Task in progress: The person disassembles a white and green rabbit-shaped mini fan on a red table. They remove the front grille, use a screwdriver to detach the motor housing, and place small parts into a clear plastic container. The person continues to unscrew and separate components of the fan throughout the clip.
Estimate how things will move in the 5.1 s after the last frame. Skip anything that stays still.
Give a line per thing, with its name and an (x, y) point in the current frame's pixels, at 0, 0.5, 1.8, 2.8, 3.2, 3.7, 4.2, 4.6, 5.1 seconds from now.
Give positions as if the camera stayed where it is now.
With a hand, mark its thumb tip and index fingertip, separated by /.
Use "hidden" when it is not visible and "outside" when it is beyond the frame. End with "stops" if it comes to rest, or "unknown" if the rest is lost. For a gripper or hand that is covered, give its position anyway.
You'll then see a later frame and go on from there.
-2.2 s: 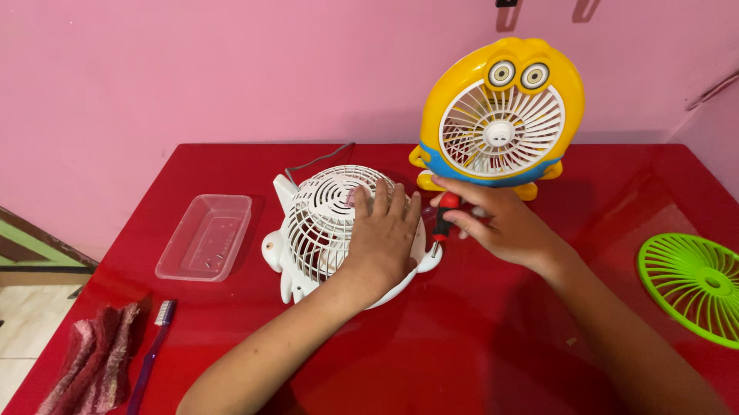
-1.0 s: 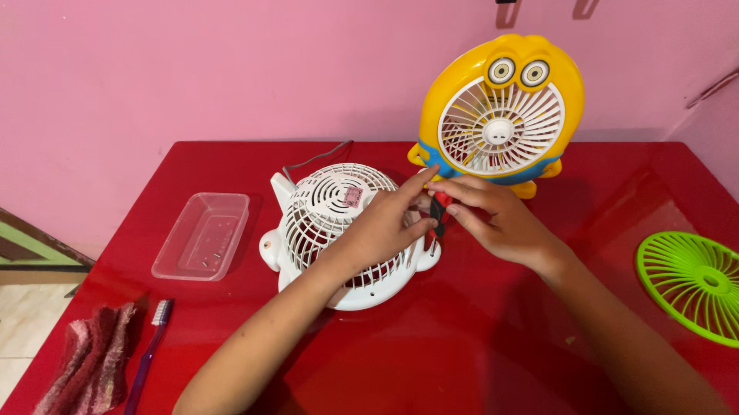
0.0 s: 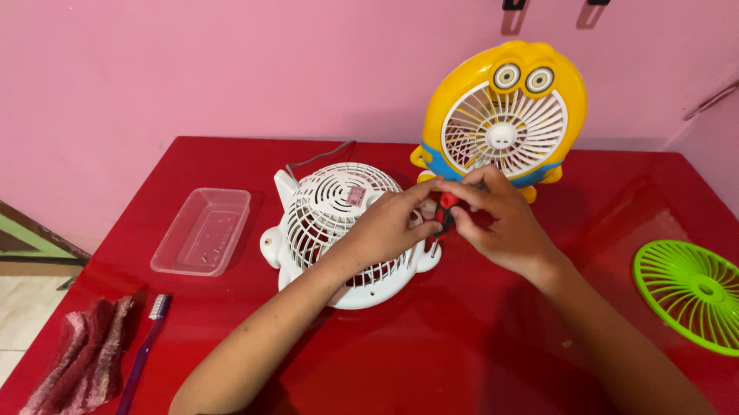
left hand: (439, 231)/(447, 181) (438, 234)/(443, 204) (444, 238)/(431, 219) (438, 238)/(434, 212) (445, 239)/(434, 208) (444, 243)/(432, 216) (442, 242)/(430, 223) (440, 241)/(434, 217) (440, 237)/(434, 207)
right hand: (454, 214)/(440, 186) (450, 206)/(449, 186) (442, 219)/(436, 191) (452, 211)/(438, 182) (442, 213)/(439, 183) (435, 213)/(424, 197) (458, 223)/(437, 187) (459, 213)/(443, 179) (449, 212)/(435, 183)

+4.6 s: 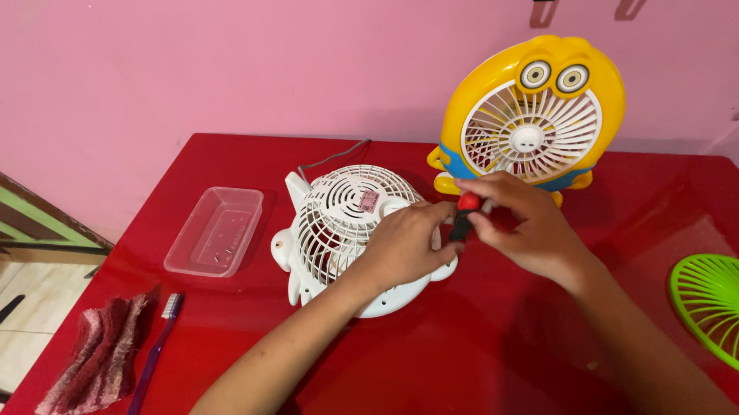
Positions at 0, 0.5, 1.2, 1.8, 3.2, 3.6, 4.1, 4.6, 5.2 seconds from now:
right hand: (478, 222)/(461, 186) (467, 221)/(452, 190) (458, 232)/(447, 190) (458, 229)/(448, 193) (470, 240)/(445, 191) (464, 232)/(446, 189) (463, 228)/(450, 185) stops

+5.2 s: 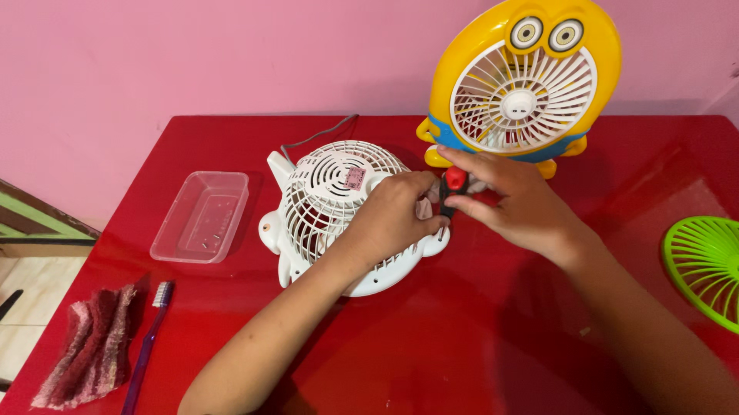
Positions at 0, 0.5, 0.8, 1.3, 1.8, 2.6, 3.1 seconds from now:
red and black screwdriver: (450, 198) (455, 199) (436, 207) (371, 238) (369, 243) (361, 250) (365, 250)
left hand: (445, 226)/(435, 200) (446, 222)/(444, 200) (428, 232)/(432, 209) (372, 262)/(377, 237) (377, 266)/(373, 243) stops
right hand: (451, 205)/(438, 151) (463, 202)/(452, 151) (450, 211)/(443, 154) (382, 244)/(361, 193) (372, 249)/(352, 220) (355, 264)/(339, 228) (374, 255)/(346, 222)

